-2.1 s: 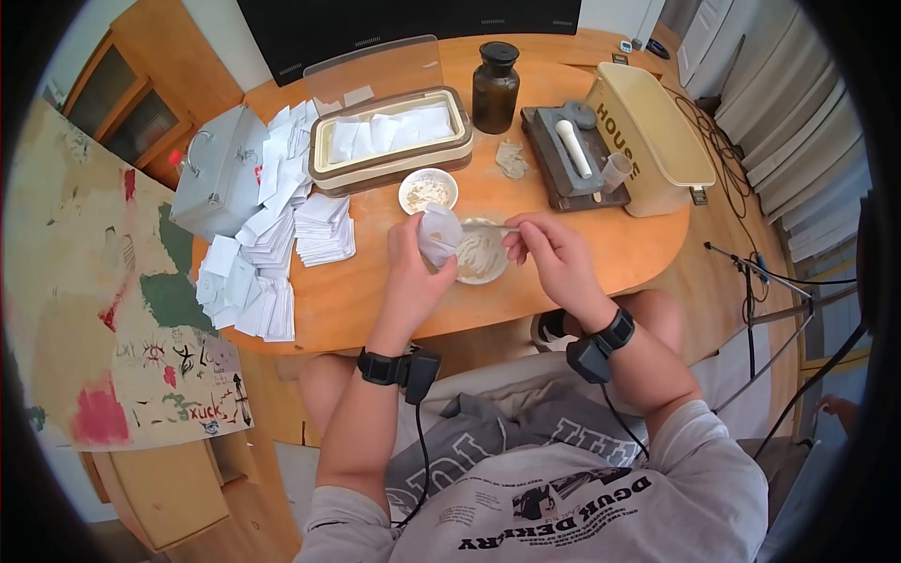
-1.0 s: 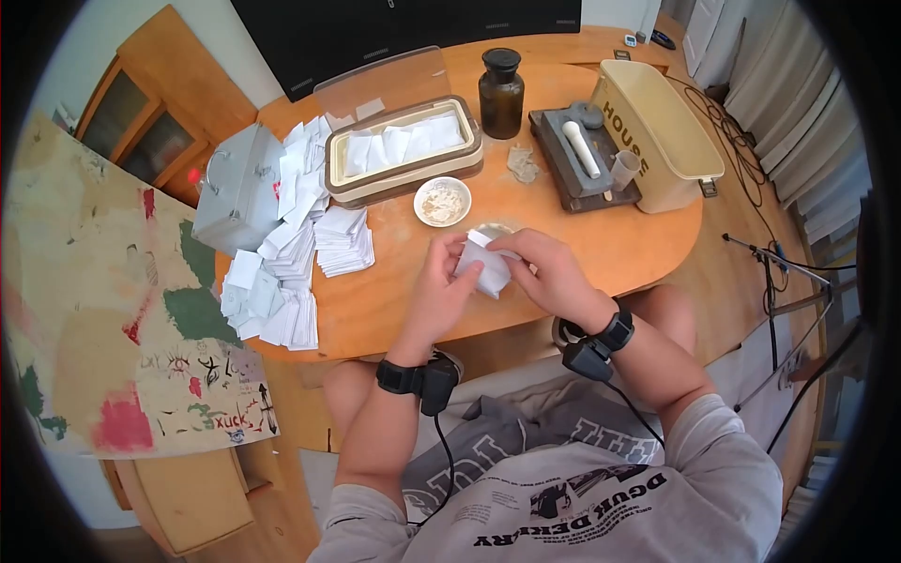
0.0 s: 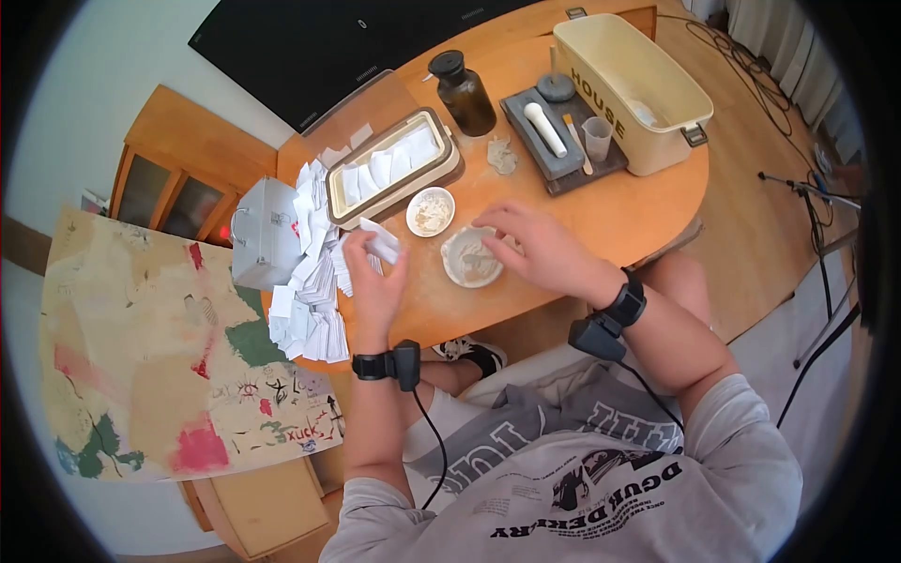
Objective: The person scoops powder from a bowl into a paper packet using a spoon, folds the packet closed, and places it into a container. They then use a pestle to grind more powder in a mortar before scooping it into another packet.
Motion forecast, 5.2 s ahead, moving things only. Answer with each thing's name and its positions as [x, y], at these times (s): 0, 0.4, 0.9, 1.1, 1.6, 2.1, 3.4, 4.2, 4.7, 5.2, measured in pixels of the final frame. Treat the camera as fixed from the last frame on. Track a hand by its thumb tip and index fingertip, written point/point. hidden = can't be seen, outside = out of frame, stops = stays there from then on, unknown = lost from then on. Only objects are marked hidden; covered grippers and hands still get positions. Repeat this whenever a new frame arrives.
metal spoon: [486, 246] [493, 234] [490, 239] [491, 242] [491, 238] [490, 254] [479, 220] [495, 235] stops
white paper packet: [379, 241] [317, 232] [309, 206] hidden hidden hidden hidden hidden hidden hidden
white paper packet: [351, 186] [351, 186] [351, 186] [351, 186] [342, 179] [353, 186] [442, 252] [458, 256] [458, 253] [465, 259]
left hand: [406, 254]/[373, 235] [328, 235]/[307, 232] [320, 210]/[303, 215] [326, 188]/[311, 193] [351, 179]/[326, 178] [371, 199]/[337, 182] [439, 274]/[421, 239] [445, 274]/[448, 243] [440, 264]/[452, 232] [444, 261]/[456, 229]
right hand: [488, 248]/[481, 232] [504, 238]/[494, 226] [506, 240]/[497, 231] [505, 242]/[496, 233] [506, 239]/[499, 231] [509, 260]/[512, 245] [504, 206]/[501, 205] [506, 223]/[506, 218] stops

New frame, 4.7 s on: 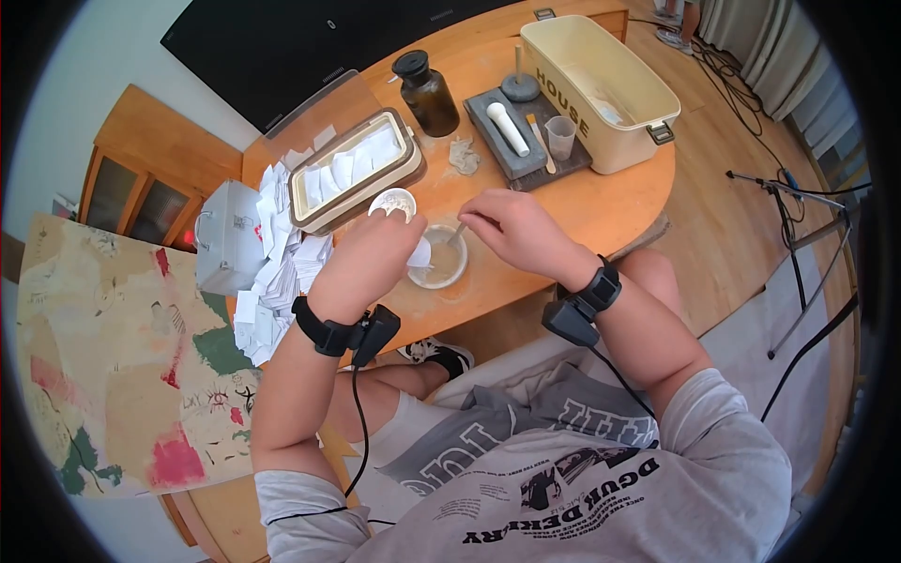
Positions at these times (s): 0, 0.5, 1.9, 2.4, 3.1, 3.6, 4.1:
metal spoon: [456, 234] [454, 234] [440, 238] [444, 242] stops
white paper packet: [418, 253] [426, 260] [368, 243] [302, 250] [300, 258] stops
left hand: [400, 265]/[412, 232] [404, 262]/[416, 230] [365, 270]/[336, 237] [299, 258]/[277, 246] [213, 493]/[270, 465] [207, 529]/[279, 551] [218, 305]/[272, 336]

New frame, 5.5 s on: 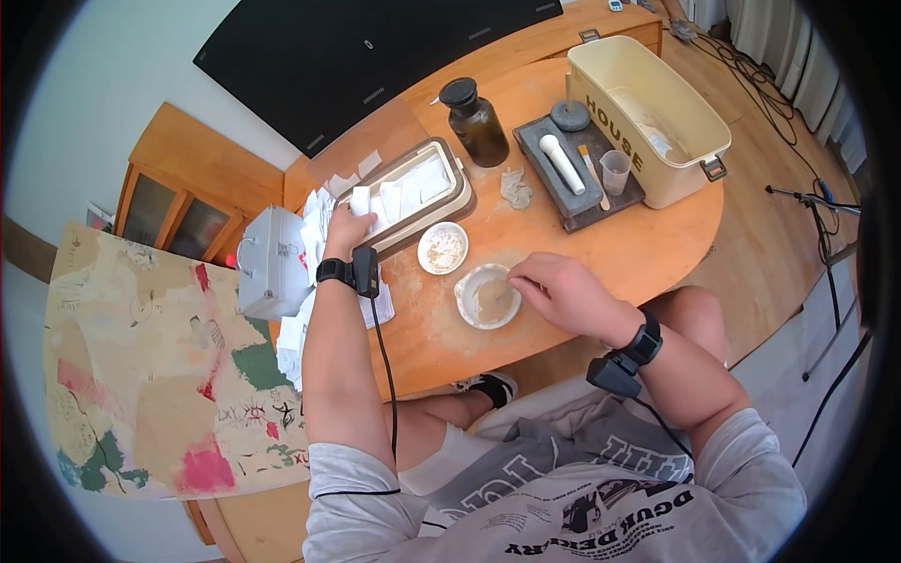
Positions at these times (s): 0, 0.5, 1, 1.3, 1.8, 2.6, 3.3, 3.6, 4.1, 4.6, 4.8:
white paper packet: [362, 201] [373, 227] [457, 306] [462, 308] [462, 308] [458, 309] [445, 306] [337, 280] hidden hidden hidden
white paper packet: [390, 198] [390, 198] [390, 198] [390, 198] [390, 198] [390, 198] [390, 198] [390, 198] [390, 198] [383, 201] [367, 199]
left hand: [375, 217]/[357, 211] [392, 246]/[364, 218] [450, 331]/[438, 293] [456, 331]/[446, 294] [462, 329]/[454, 288] [463, 326]/[456, 287] [444, 325]/[433, 284] [351, 290]/[322, 277] [358, 253]/[340, 247] [385, 216]/[364, 215] [379, 213]/[359, 208]
right hand: [517, 286]/[516, 280] [517, 272]/[515, 268] [519, 263]/[519, 260] [518, 266]/[517, 261] [520, 269]/[519, 264] [520, 271]/[520, 266] [522, 270]/[521, 265] [519, 272]/[517, 269] stops

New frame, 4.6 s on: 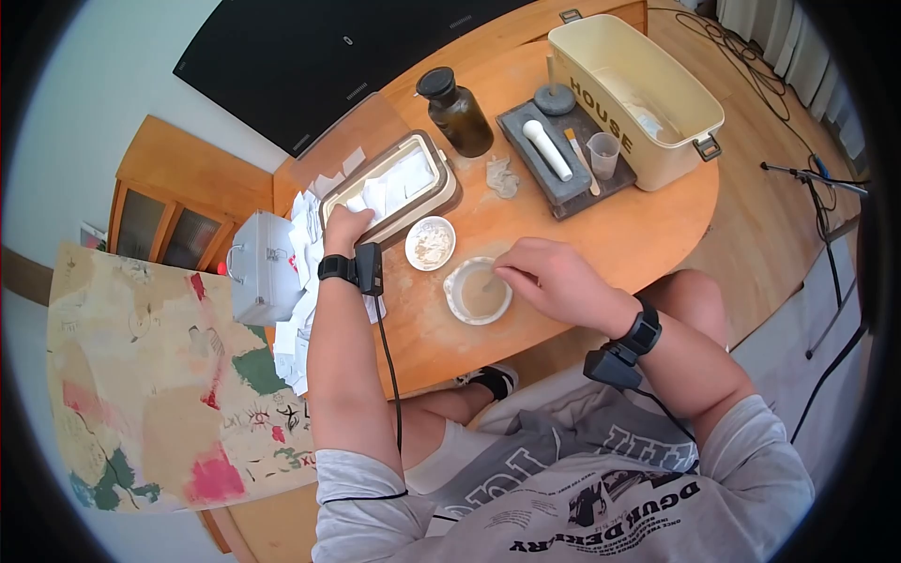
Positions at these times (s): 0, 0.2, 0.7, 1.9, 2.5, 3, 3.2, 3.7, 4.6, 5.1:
metal spoon: [491, 281] [493, 279] [493, 277] [507, 267] [507, 267] [509, 271] [508, 273] [497, 272] stops
white paper packet: [367, 198] [351, 198] [388, 243] [460, 295] [460, 297] [462, 297] [463, 297] [467, 296] stops
left hand: [371, 213]/[350, 214] [365, 211]/[344, 207] [391, 260]/[370, 226] [451, 314]/[454, 281] [447, 315]/[448, 286] [448, 316]/[454, 282] [453, 314]/[451, 286] [448, 316]/[460, 277] [449, 315]/[460, 271] [452, 313]/[462, 269]
right hand: [504, 276]/[501, 270] [506, 274]/[504, 269] [505, 267]/[505, 262] [515, 255]/[514, 249] [514, 258]/[512, 250] [513, 261]/[512, 257] [511, 263]/[510, 257] [508, 264]/[505, 258] [508, 264]/[508, 261] [503, 267]/[498, 266]

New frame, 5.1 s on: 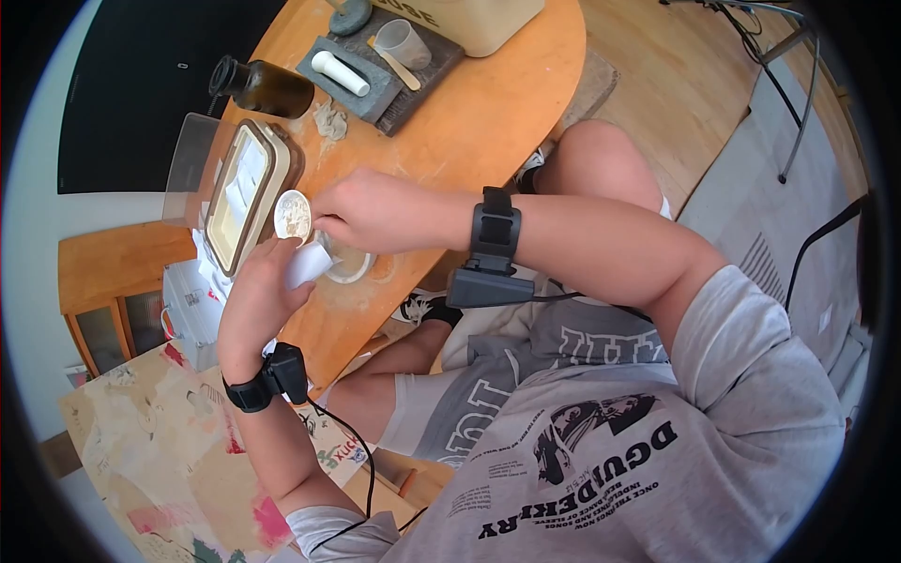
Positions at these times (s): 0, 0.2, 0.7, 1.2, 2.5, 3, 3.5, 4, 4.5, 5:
right hand: [323, 224]/[325, 223] [323, 221]/[326, 223] [324, 219]/[325, 224] [328, 220]/[326, 226] [327, 213]/[327, 221] [325, 210]/[325, 217] stops

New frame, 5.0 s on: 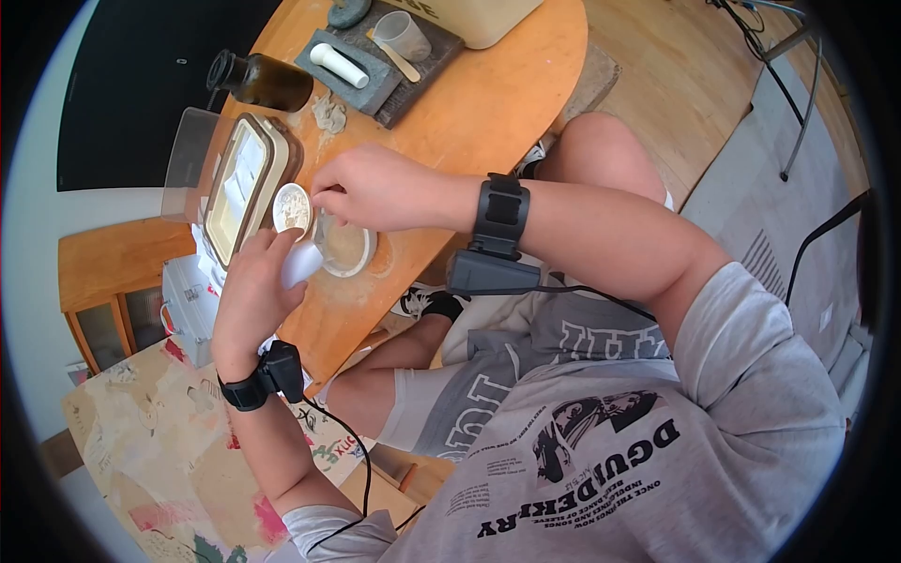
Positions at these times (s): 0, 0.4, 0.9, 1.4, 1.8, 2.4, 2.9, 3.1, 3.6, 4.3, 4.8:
white paper packet: [300, 262] [304, 260] [261, 290] [230, 310] hidden hidden hidden hidden hidden hidden hidden
white paper packet: [234, 186] [234, 186] [234, 186] [234, 186] [234, 186] [231, 185] [237, 226] [279, 252] [299, 264] [302, 267] hidden
left hand: [295, 287]/[297, 233] [295, 288]/[297, 234] [277, 313]/[247, 283] [247, 313]/[219, 312] [233, 224]/[212, 223] [245, 198]/[228, 195] [251, 240]/[226, 220] [290, 276]/[273, 244] [303, 290]/[290, 252] [300, 291]/[291, 255] unknown
right hand: [320, 198]/[325, 203] [322, 197]/[327, 202] [316, 196]/[323, 203] [319, 197]/[324, 199] [319, 202]/[324, 206] [314, 189]/[320, 192] [318, 178]/[328, 184] [315, 175]/[325, 179] [328, 188]/[329, 181] stops

